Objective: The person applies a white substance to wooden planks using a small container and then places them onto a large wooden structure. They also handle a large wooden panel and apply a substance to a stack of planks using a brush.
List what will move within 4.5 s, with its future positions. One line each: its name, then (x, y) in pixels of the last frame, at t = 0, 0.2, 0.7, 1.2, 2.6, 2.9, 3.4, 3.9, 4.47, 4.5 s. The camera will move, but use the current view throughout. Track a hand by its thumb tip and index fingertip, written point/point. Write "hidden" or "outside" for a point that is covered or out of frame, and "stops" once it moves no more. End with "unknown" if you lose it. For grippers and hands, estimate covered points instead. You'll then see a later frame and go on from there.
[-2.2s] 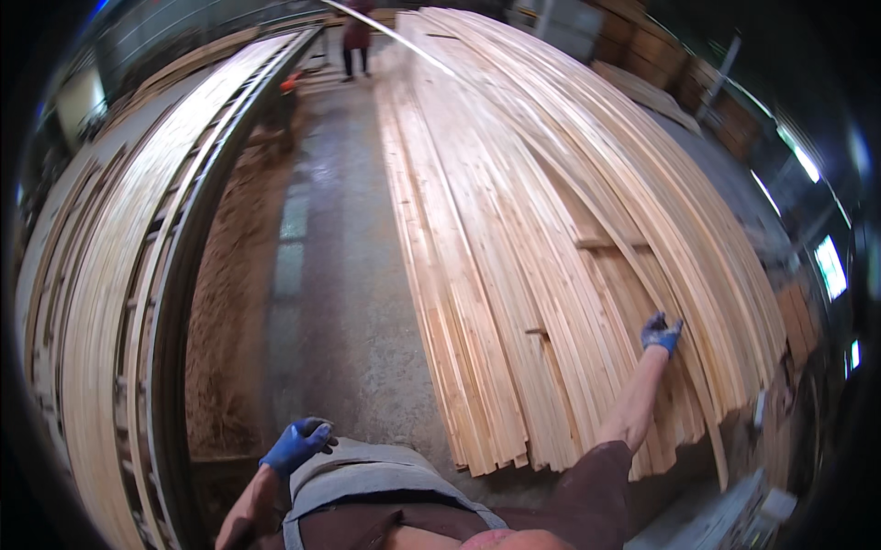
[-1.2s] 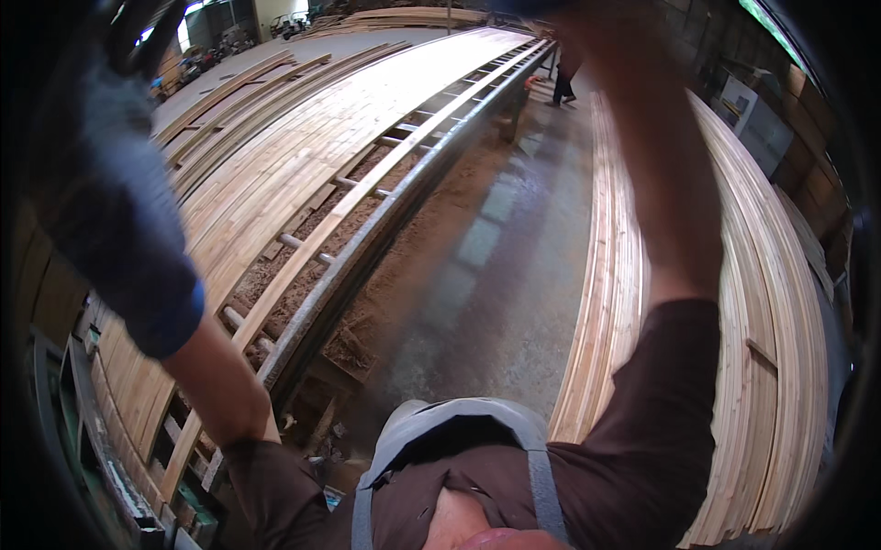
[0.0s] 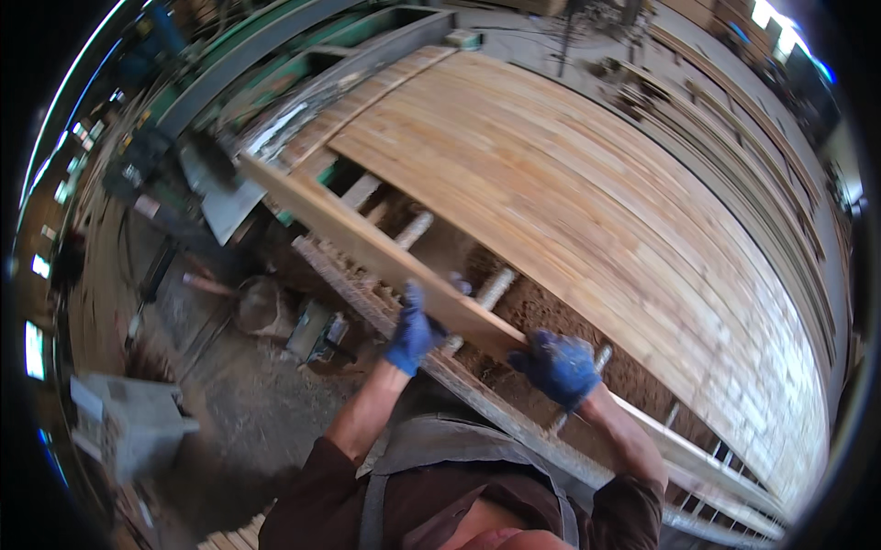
long narrow wooden plank: (452, 305) (467, 286) (508, 323) (518, 320) (632, 390) (626, 376) (569, 376) (486, 261) (453, 220) (453, 220)
left hand: (407, 284)/(453, 277) (457, 289)/(482, 297) (492, 303)/(488, 259) (499, 297)/(487, 279) (488, 262)/(457, 262) (481, 251)/(466, 243) (462, 309)/(464, 290) (509, 337)/(503, 293) (323, 506)/(332, 508) (323, 520)/(335, 521)
right hand: (516, 358)/(535, 355) (532, 337)/(545, 335) (522, 334)/(533, 331) (534, 321)/(546, 319) (512, 316)/(517, 312) (530, 306)/(543, 297) (549, 346)/(554, 345) (570, 360)/(579, 334) (330, 358)/(332, 355) (326, 359)/(328, 356)

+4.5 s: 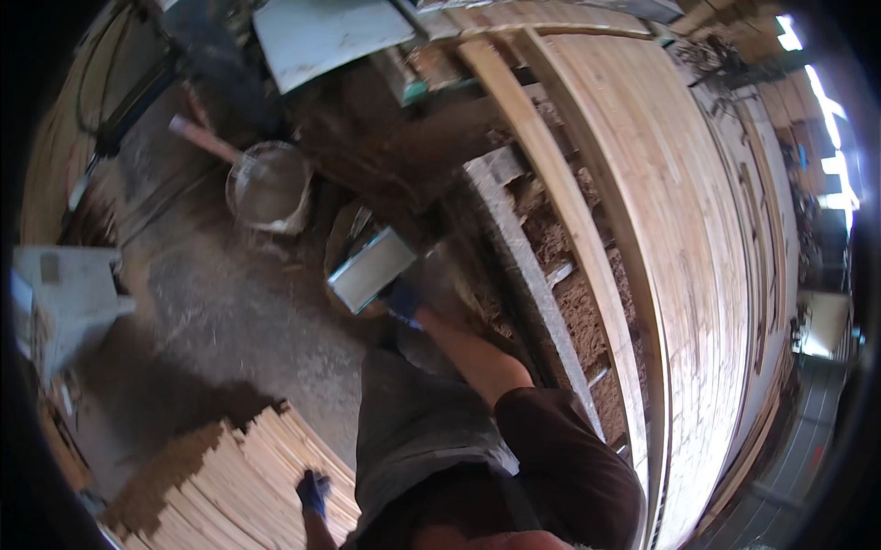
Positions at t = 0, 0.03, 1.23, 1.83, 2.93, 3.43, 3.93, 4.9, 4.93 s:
long narrow wooden plank: (626, 227) (626, 227) (584, 207) (586, 216) (595, 372) stops
teal glue applicator box: (370, 271) (371, 269) (662, 131) (588, 43) (682, 496) (661, 535) outside outside outside
left hand: (314, 463)/(322, 464) (309, 476)/(320, 477) (651, 352)/(656, 327) (648, 337)/(648, 329) (510, 511)/(508, 506) (585, 542)/(581, 539) outside outside outside
right hand: (384, 293)/(383, 287) (376, 291)/(375, 284) (649, 165)/(646, 178) (584, 79)/(582, 86) (674, 491)/(674, 485) (656, 531)/(657, 528) outside/(652, 549) outside outside

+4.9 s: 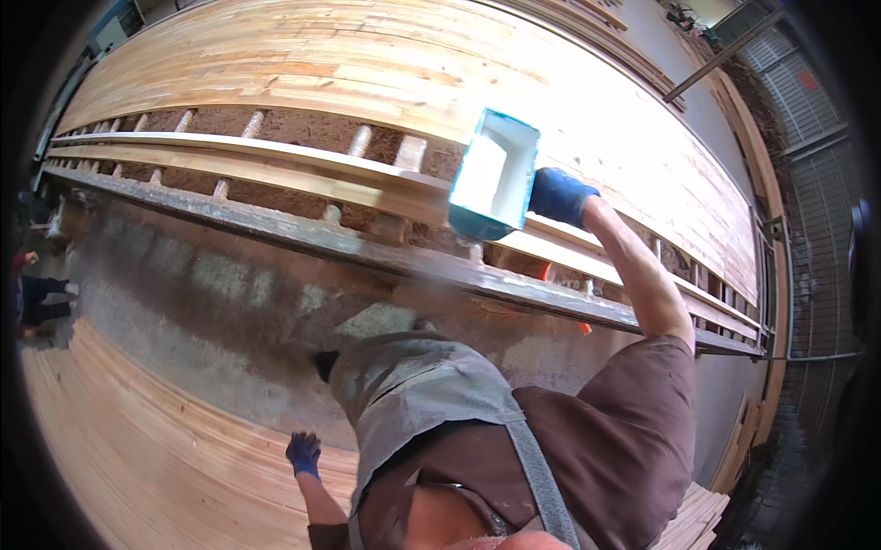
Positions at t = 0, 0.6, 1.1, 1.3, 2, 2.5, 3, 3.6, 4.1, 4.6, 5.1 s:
long narrow wooden plank: (420, 181) (420, 181) (420, 181) (420, 181) (744, 318) (737, 316) (741, 312) (723, 306) (266, 117) stops
teal glue applicator box: (493, 176) (658, 251) (723, 294) (728, 296) (753, 319) (765, 329) (766, 323) (749, 305) (730, 280) (651, 235) (457, 133)
left hand: (293, 431)/(305, 430) (447, 452)/(452, 450) (593, 411)/(588, 409) (672, 369)/(669, 362) (739, 321)/(748, 307) (736, 318)/(738, 314) (740, 314)/(741, 312) (738, 318)/(739, 303) (702, 370)/(700, 366) (552, 479)/(560, 475) (331, 444)/(334, 439)
right hand: (521, 197)/(521, 196) (672, 268)/(670, 264) (729, 301)/(726, 297) (733, 306)/(730, 302) (756, 327)/(755, 326) (769, 335)/(769, 335) (770, 331)/(769, 331) (755, 313)/(755, 312) (735, 291)/(733, 288) (663, 256)/(656, 248) (476, 163)/(476, 157)

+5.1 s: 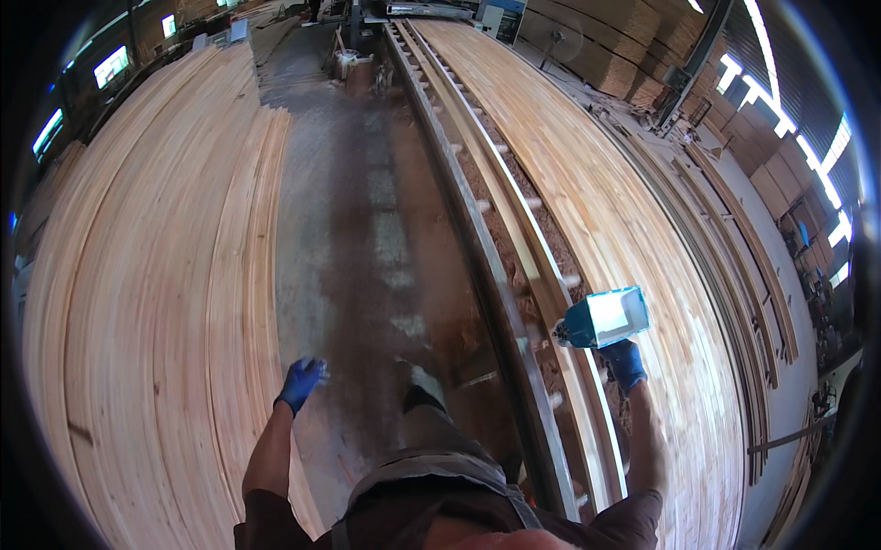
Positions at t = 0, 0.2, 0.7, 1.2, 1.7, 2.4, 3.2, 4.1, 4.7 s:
long narrow wooden plank: (530, 220) (530, 220) (530, 220) (530, 220) (530, 220) (530, 220) (530, 220) (530, 220) (425, 89)
teal glue applicator box: (603, 318) (558, 250) (487, 120) (450, 71) (423, 39) (404, 19) (379, 20) (358, 48) (358, 48)
left hand: (320, 360)/(323, 363) (306, 339)/(306, 337) (281, 249)/(283, 256) (310, 150)/(311, 153) (310, 98)/(313, 102) (325, 70)/(325, 73) (314, 75)/(316, 78) (307, 69)/(308, 73) (388, 22)/(389, 27)
right hand: (595, 343)/(597, 343) (556, 271)/(559, 272) (482, 129)/(487, 137) (445, 75)/(449, 79) (420, 41)/(422, 46) (401, 21)/(404, 24) (377, 23)/(379, 22) (363, 49)/(366, 52) (410, 41)/(420, 40)

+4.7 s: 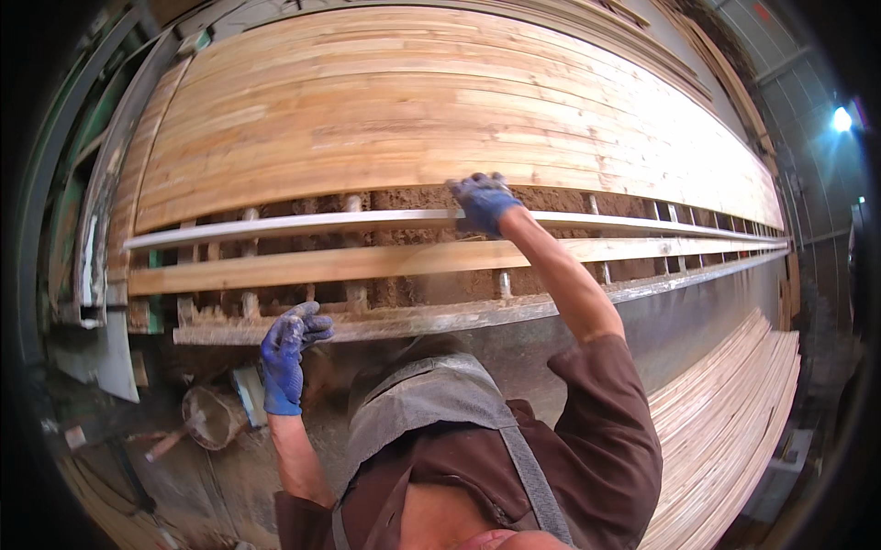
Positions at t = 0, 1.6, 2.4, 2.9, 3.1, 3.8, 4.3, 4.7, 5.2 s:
long narrow wooden plank: (447, 216) (570, 201) (450, 206) stops
long narrow wooden plank: (440, 257) (440, 257) (544, 253) (435, 266) (397, 266) (354, 249) (385, 236) (430, 227) (435, 250)
left hand: (291, 323)/(307, 313) (295, 219)/(313, 237) (281, 259)/(299, 266) (285, 279)/(301, 285) (276, 271)/(297, 280) (315, 253)/(329, 259) (313, 237)/(333, 250) (315, 249)/(329, 252) (307, 256)/(320, 265)
right hand: (456, 228)/(451, 188) (560, 216)/(561, 229) (601, 252)/(600, 268) (603, 251)/(597, 264) (587, 247)/(587, 262) (413, 241)/(411, 204) (445, 253)/(444, 240) (448, 235)/(448, 200) (458, 188)/(456, 158)

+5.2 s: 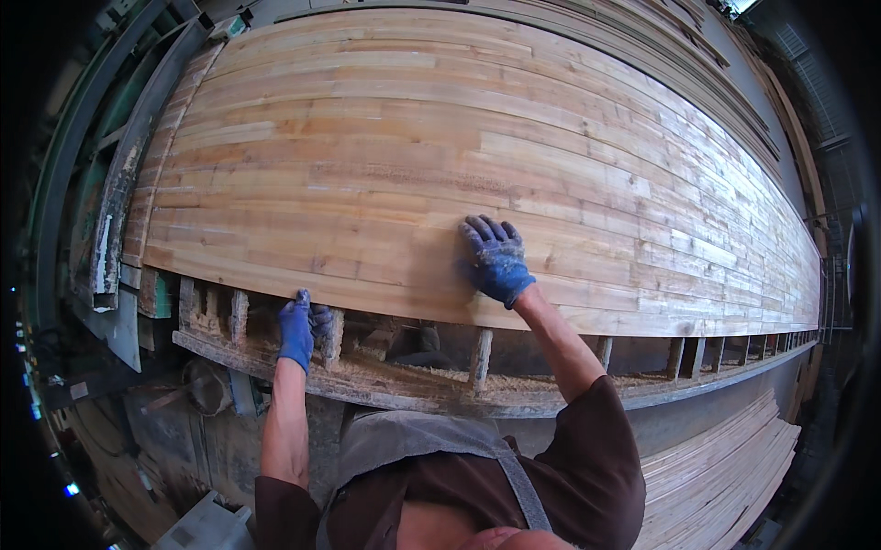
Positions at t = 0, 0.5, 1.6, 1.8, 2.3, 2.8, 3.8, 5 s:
long narrow wooden plank: (434, 307) (457, 314) (443, 331) (438, 334) hidden hidden hidden hidden
large wooden panel: (461, 179) (461, 179) (461, 179) (461, 179) (461, 179) (461, 179) (461, 179) (375, 122)
left hand: (300, 291)/(313, 301) (372, 325)/(351, 320) (365, 329)/(344, 327) (366, 329)/(346, 326) (372, 317)/(359, 317) (257, 452)/(255, 450) (198, 457)/(194, 455) (109, 413)/(96, 403)
right hand: (461, 262)/(466, 226) (479, 205)/(490, 174) (485, 88)/(501, 72) (490, 76)/(510, 62) (357, 168)/(355, 152) (172, 316)/(159, 296) (157, 308)/(156, 295) (231, 247)/(240, 239)

